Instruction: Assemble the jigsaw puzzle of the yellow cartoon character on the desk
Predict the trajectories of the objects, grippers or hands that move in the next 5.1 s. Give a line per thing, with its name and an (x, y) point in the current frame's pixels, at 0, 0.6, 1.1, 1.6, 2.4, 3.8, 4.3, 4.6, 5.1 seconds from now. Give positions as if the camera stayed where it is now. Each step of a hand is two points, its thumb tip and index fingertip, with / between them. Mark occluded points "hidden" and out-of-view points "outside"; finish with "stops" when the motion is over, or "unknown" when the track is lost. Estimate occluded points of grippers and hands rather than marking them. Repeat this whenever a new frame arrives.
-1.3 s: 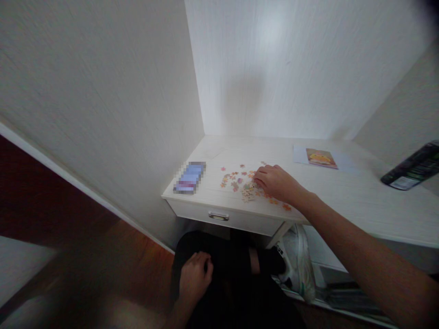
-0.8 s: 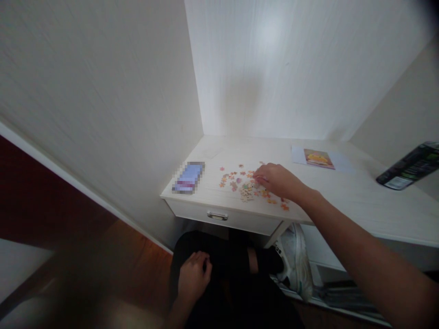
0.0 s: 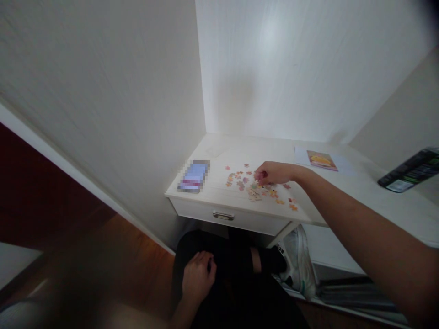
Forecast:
pink and tan puzzle piece: (256, 179) (231, 191) (232, 200) stops
left hand: (211, 260)/(214, 261) (208, 262)/(213, 262) (207, 264)/(212, 264) (208, 271)/(213, 271) (226, 281)/(231, 277) (247, 280)/(252, 274) (247, 279)/(252, 273) (244, 277)/(249, 271) (230, 251)/(234, 248)
right hand: (261, 185)/(258, 184) (232, 191)/(231, 195) (237, 200)/(234, 200) (258, 179)/(253, 177) (249, 175)/(246, 176) (246, 178)/(240, 178) (246, 170)/(239, 173) (246, 173)/(243, 175) (261, 192)/(259, 191)

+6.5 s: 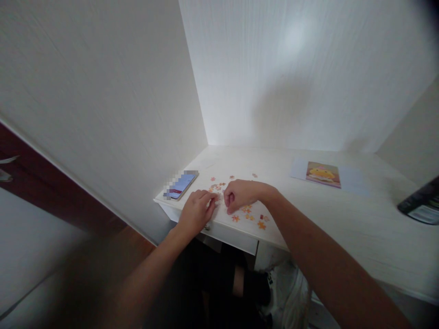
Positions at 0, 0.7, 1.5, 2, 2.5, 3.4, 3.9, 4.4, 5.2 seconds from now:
purple puzzle piece: hidden (218, 201) (227, 200) hidden hidden (222, 210) stops
left hand: (213, 201)/(216, 198) (199, 199)/(198, 200) (222, 203)/(224, 200) (224, 211)/(223, 208) (224, 204)/(225, 203) (216, 197)/(217, 198) (214, 200)/(218, 201) (215, 200)/(217, 195) (211, 199)/(210, 197)
right hand: (230, 213)/(229, 210) (221, 205)/(219, 207) (234, 203)/(229, 202) (234, 196)/(233, 201) (225, 199)/(221, 197) (222, 200)/(218, 198) (223, 192)/(224, 197) (219, 198)/(219, 198) (225, 195)/(220, 192)

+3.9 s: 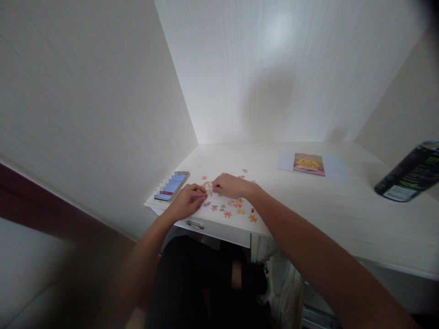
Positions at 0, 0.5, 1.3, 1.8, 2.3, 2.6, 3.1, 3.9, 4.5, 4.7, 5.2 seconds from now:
left hand: (206, 199)/(210, 200) (206, 199)/(208, 194) (203, 199)/(202, 196) (209, 202)/(215, 195) (210, 200)/(212, 197) (211, 197)/(216, 196) (214, 199)/(216, 197) (211, 199)/(213, 198) (210, 198)/(213, 196) (207, 196)/(212, 190) (207, 196)/(211, 191)
right hand: (214, 190)/(216, 195) (211, 196)/(211, 196) (217, 193)/(211, 191) (225, 182)/(218, 182) (239, 193)/(238, 189) (242, 197)/(237, 192) (241, 188)/(239, 188) (239, 181)/(242, 184) (245, 186)/(246, 186) (243, 184)/(244, 186) (238, 187)/(237, 186)

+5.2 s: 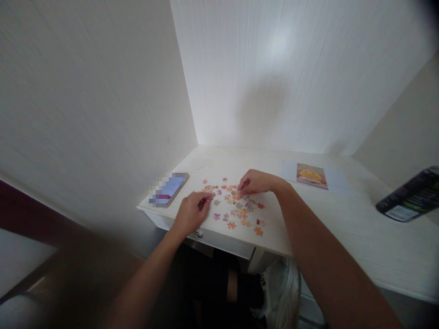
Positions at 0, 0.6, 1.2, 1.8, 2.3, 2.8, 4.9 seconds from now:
left hand: (209, 203)/(213, 197) (218, 199)/(222, 195) (240, 189)/(240, 187) (236, 177)/(236, 177) (237, 180)/(234, 179) (242, 180)/(236, 182) (204, 290)/(211, 285)
right hand: (242, 195)/(241, 193) (251, 183)/(251, 184) (253, 182)/(254, 182) (251, 181)/(252, 182) (257, 187)/(257, 184) (255, 192)/(252, 190) (248, 180)/(244, 176)

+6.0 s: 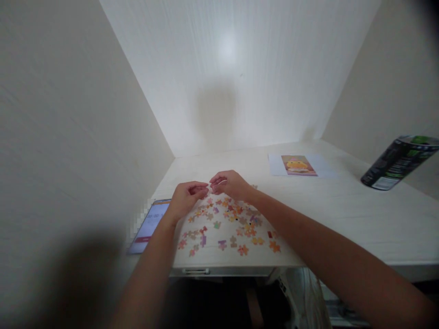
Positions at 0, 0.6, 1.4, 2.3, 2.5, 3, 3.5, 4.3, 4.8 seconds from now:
pink puzzle piece: (207, 187) (202, 196) (203, 189) (207, 197) (207, 197) (207, 198) (208, 198) hidden hidden
left hand: (210, 191)/(209, 186) (204, 197)/(203, 200) (205, 190)/(203, 187) (207, 199)/(209, 199) (207, 199)/(207, 200) (207, 199)/(207, 200) (207, 198)/(207, 198) (186, 236)/(191, 232) (192, 220)/(189, 222)
right hand: (214, 188)/(210, 185) (215, 200)/(211, 201) (210, 194)/(206, 191) (214, 194)/(211, 194) (214, 195)/(212, 195) (214, 197)/(212, 197) (216, 199)/(217, 204) (219, 190)/(214, 189) (221, 187)/(216, 188)

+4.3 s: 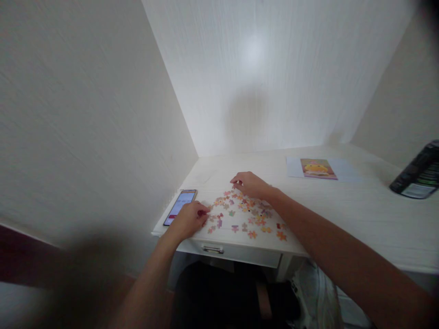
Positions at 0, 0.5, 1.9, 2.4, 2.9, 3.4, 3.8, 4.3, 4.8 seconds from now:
salmon pink puzzle piece: (203, 223) (203, 223) (203, 223) (203, 223) (203, 223) (203, 223) (203, 223) (226, 183) (226, 190)
left hand: (207, 217)/(210, 214) (212, 205)/(209, 207) (220, 191)/(219, 193) (221, 193)/(219, 195) (222, 193)/(222, 194) (221, 185)/(220, 190) (221, 184)/(218, 192) (222, 192)/(223, 189) (223, 192)/(223, 191)
right hand: (235, 184)/(231, 184) (237, 182)/(233, 182) (230, 193)/(227, 195) (230, 193)/(228, 195) (230, 193)/(228, 196) (213, 222)/(208, 220) (213, 224)/(204, 226) (229, 185)/(225, 182) (227, 187)/(222, 188)

